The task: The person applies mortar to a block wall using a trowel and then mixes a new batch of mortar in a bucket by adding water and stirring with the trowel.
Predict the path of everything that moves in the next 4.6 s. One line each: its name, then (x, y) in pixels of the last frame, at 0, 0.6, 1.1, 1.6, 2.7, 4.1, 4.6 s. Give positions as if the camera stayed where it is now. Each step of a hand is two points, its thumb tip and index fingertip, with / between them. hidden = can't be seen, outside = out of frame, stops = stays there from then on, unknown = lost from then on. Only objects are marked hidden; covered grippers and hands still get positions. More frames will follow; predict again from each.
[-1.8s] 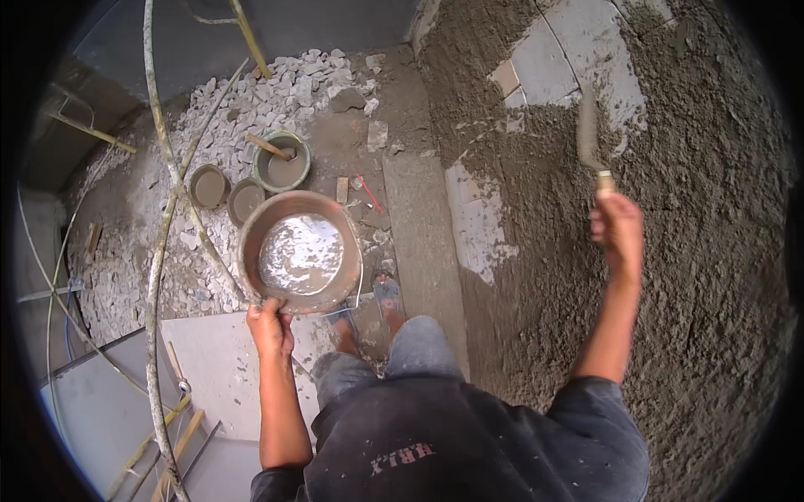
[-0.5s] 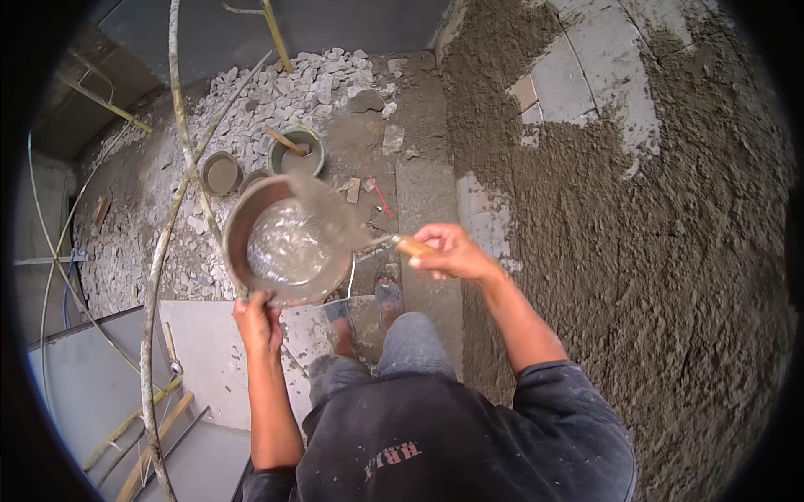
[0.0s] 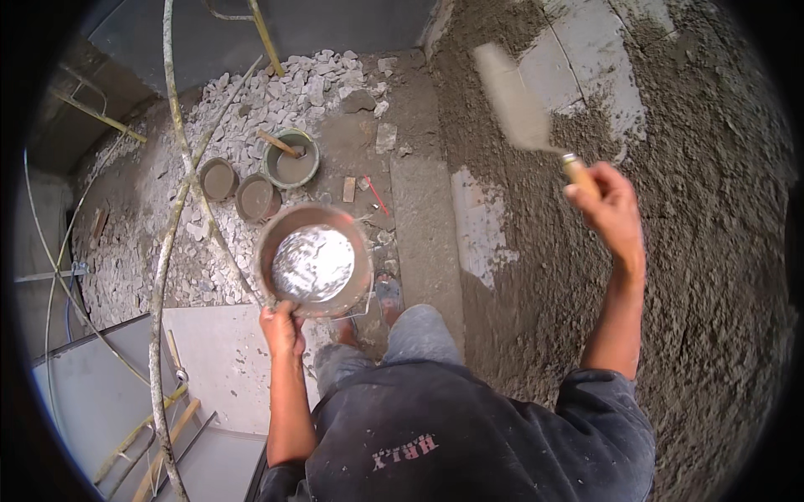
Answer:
orange mortar bucket: (313, 260) (333, 254) (276, 260) (322, 259) (257, 248) (335, 227) (284, 219)
wooden-handled trowel: (525, 118) (347, 275) (312, 252) (659, 220) (267, 265) (348, 245) (497, 122)
left hand: (291, 300)/(284, 297) (301, 284)/(300, 276) (249, 303)/(240, 299) (290, 298)/(282, 294) (230, 303)/(221, 300) (294, 265)/(291, 258) (253, 273)/(242, 267)
right hand: (569, 188)/(576, 188) (401, 291)/(413, 281) (411, 302)/(417, 281) (676, 317)/(680, 317) (382, 302)/(391, 276) (421, 299)/(435, 286) (538, 185)/(536, 182)

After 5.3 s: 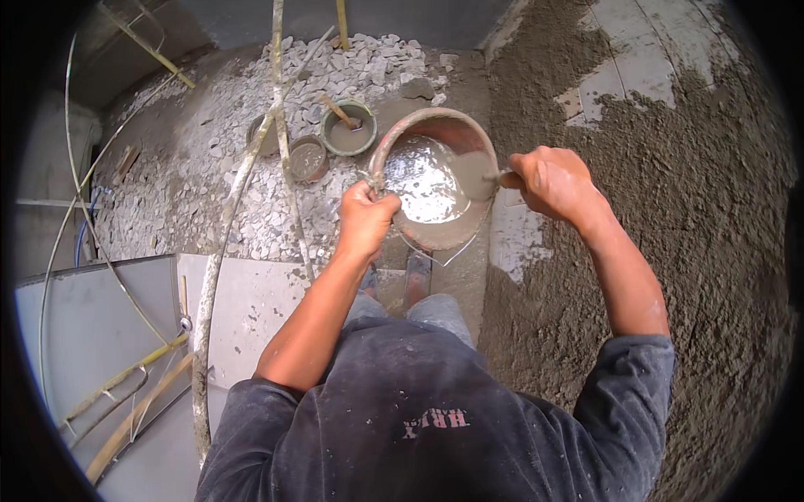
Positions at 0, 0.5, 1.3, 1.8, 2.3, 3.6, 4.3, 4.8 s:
orange mortar bucket: (433, 178) (383, 154) (398, 187) (408, 173) (361, 144) (414, 94) (377, 109) (431, 105)
wooden-handled trowel: (476, 177) (405, 173) (552, 128) (417, 191) (393, 142) (415, 113) (585, 87) (482, 96)
left hand: (392, 200)/(389, 198) (347, 196)/(341, 192) (365, 218)/(356, 214) (374, 191)/(371, 186) (330, 176)/(320, 174) (381, 110)/(379, 103) (347, 133)/(339, 127) (395, 117)/(394, 111)
right hand: (519, 179)/(529, 183) (471, 217)/(480, 205) (607, 183)/(613, 182) (478, 213)/(484, 205) (459, 182)/(461, 170) (466, 148)/(474, 143) (582, 120)/(586, 126) (512, 115)/(517, 114)

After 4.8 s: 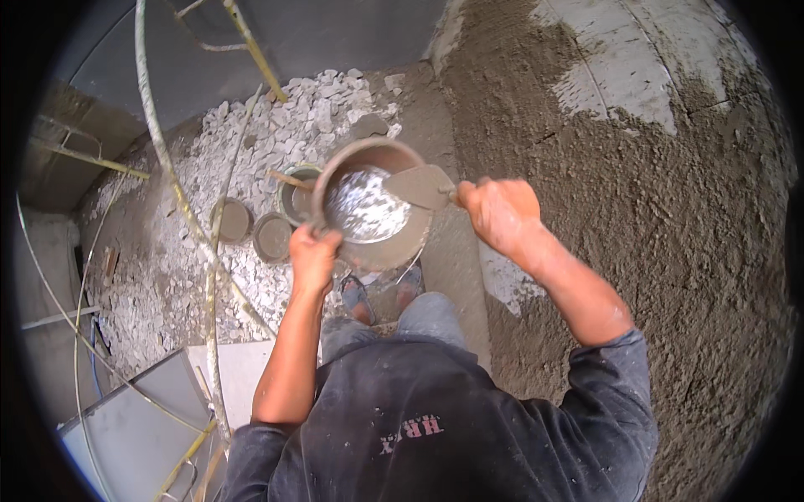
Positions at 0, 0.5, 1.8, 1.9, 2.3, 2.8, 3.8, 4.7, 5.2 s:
orange mortar bucket: (373, 205) (333, 208) (410, 209) (401, 212) (337, 193) (333, 204) (376, 209) (314, 256) (372, 295)
wooden-handled trowel: (430, 188) (338, 226) (444, 213) (413, 228) (357, 214) (683, 194) (381, 228) (606, 84) (410, 288)
left hand: (336, 235)/(333, 227) (298, 241)/(292, 230) (367, 224)/(362, 220) (359, 227)/(352, 225) (293, 234)/(284, 229) (292, 243)/(283, 235) (339, 234)/(334, 226) (292, 302)/(280, 303) (329, 320)/(324, 311)
right hand: (472, 205)/(478, 200) (407, 257)/(415, 243) (496, 228)/(498, 223) (475, 251)/(483, 241) (431, 266)/(443, 250) (671, 261)/(672, 260) (443, 270)/(452, 259) (631, 154)/(637, 159) (452, 295)/(455, 294)

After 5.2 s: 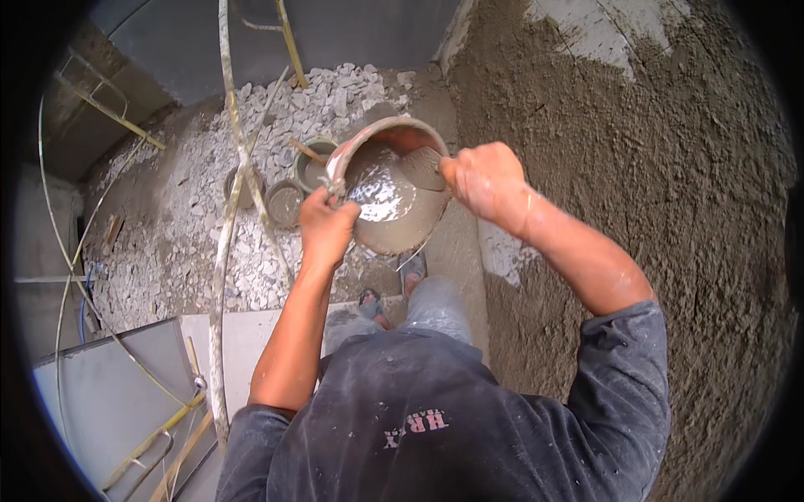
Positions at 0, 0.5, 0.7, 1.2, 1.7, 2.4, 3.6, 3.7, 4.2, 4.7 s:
orange mortar bucket: (392, 184) (385, 200) (369, 187) (331, 228) (418, 226) (409, 202) (409, 140) (429, 144) (387, 181) (280, 197)
wooden-handled trowel: (427, 169) (382, 221) (387, 215) (534, 63) (545, 213) (401, 226) (490, 126) (480, 135) (377, 205) (364, 113)
left hand: (350, 206)/(346, 198) (347, 230)/(342, 222) (330, 233)/(321, 224) (302, 286)/(286, 284) (379, 255)/(376, 242) (361, 231)/(356, 223) (370, 165)/(366, 159) (386, 166)/(383, 158) (340, 222)/(336, 208) (254, 274)/(239, 266)
right hand: (462, 175)/(464, 177) (441, 264)/(449, 253) (458, 256)/(466, 240) (582, 143)/(579, 139) (608, 249)/(616, 247) (458, 275)/(470, 262) (553, 147)/(560, 146) (531, 155)/(534, 154) (443, 255)/(452, 240) (503, 159)/(490, 146)

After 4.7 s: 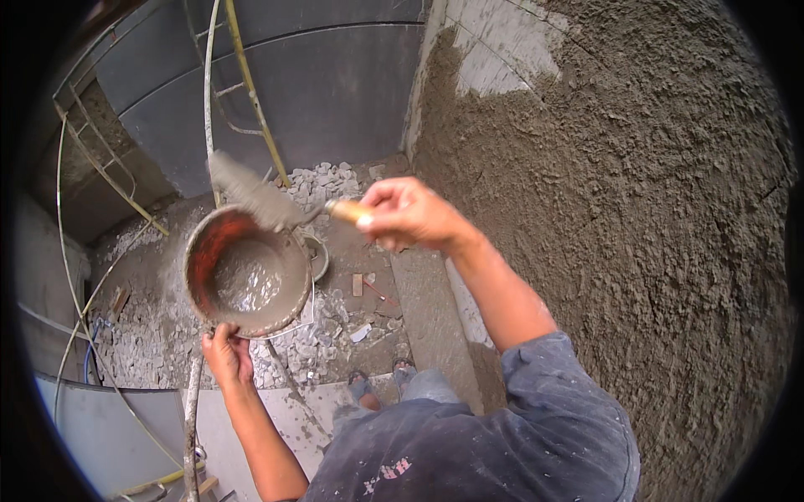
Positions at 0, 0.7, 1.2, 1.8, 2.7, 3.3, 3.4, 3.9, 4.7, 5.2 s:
orange mortar bucket: (247, 270) (355, 251) (352, 261) (250, 240) (342, 241) (352, 243) (349, 245) (334, 234) (336, 243) (340, 247)
wooden-handled trowel: (273, 206) (419, 245) (372, 286) (249, 242) (420, 217) (385, 223) (382, 237) (318, 243) (365, 228) (372, 247)
left hand: (228, 323)/(219, 318) (324, 280)/(320, 273) (318, 281)/(314, 262) (230, 298)/(220, 295) (317, 270)/(307, 271) (321, 273)/(318, 264) (317, 272)/(313, 262) (305, 275)/(298, 267) (308, 273)/(296, 275) (314, 277)/(307, 274)
right hand: (366, 220)/(366, 214) (485, 261)/(491, 260) (424, 296)/(427, 287) (332, 264)/(334, 241) (494, 242)/(499, 239) (427, 250)/(430, 246) (419, 265)/(422, 262) (367, 274)/(370, 271) (394, 263)/(396, 262) (411, 250)/(410, 246)

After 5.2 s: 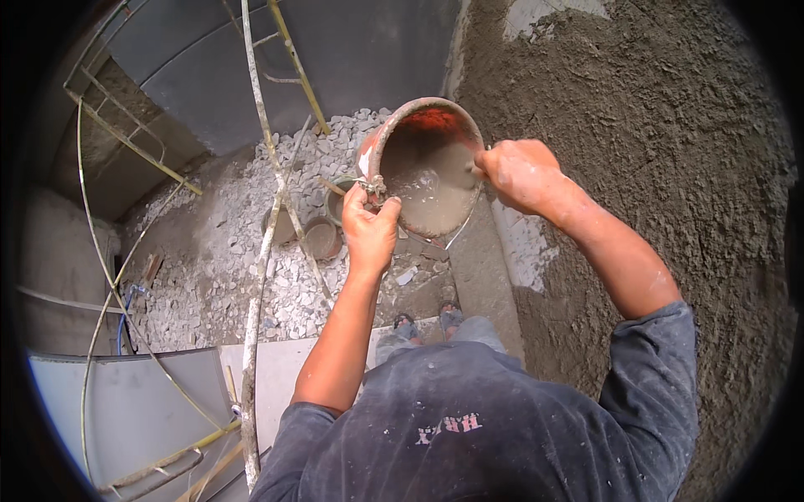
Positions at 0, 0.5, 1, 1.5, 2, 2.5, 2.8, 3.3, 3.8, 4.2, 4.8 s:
orange mortar bucket: (422, 167) (419, 168) (380, 162) (284, 177) (343, 169) (458, 135) (436, 123) (391, 146) (274, 181) (313, 177) (481, 129)
wooden-handled trowel: (457, 166) (454, 173) (389, 183) (304, 144) (681, 36) (501, 110) (491, 100) (383, 175) (304, 107) (689, 32) (528, 112)
left hand: (393, 199)/(386, 195) (394, 201)/(385, 183) (349, 199)/(341, 203) (267, 243)/(257, 246) (316, 216)/(306, 223) (426, 159)/(415, 146) (401, 161)/(391, 145) (348, 189)/(335, 176) (261, 251)/(251, 253) (294, 234)/(285, 238) (442, 156)/(428, 138)
right hand: (497, 170)/(496, 166) (500, 175)/(511, 172) (461, 210)/(467, 196) (432, 151)/(418, 131) (706, 98)/(708, 102) (535, 153)/(531, 144) (531, 144)/(525, 138) (451, 207)/(452, 196) (433, 125)/(418, 105) (709, 88)/(707, 86) (550, 176)/(548, 163)

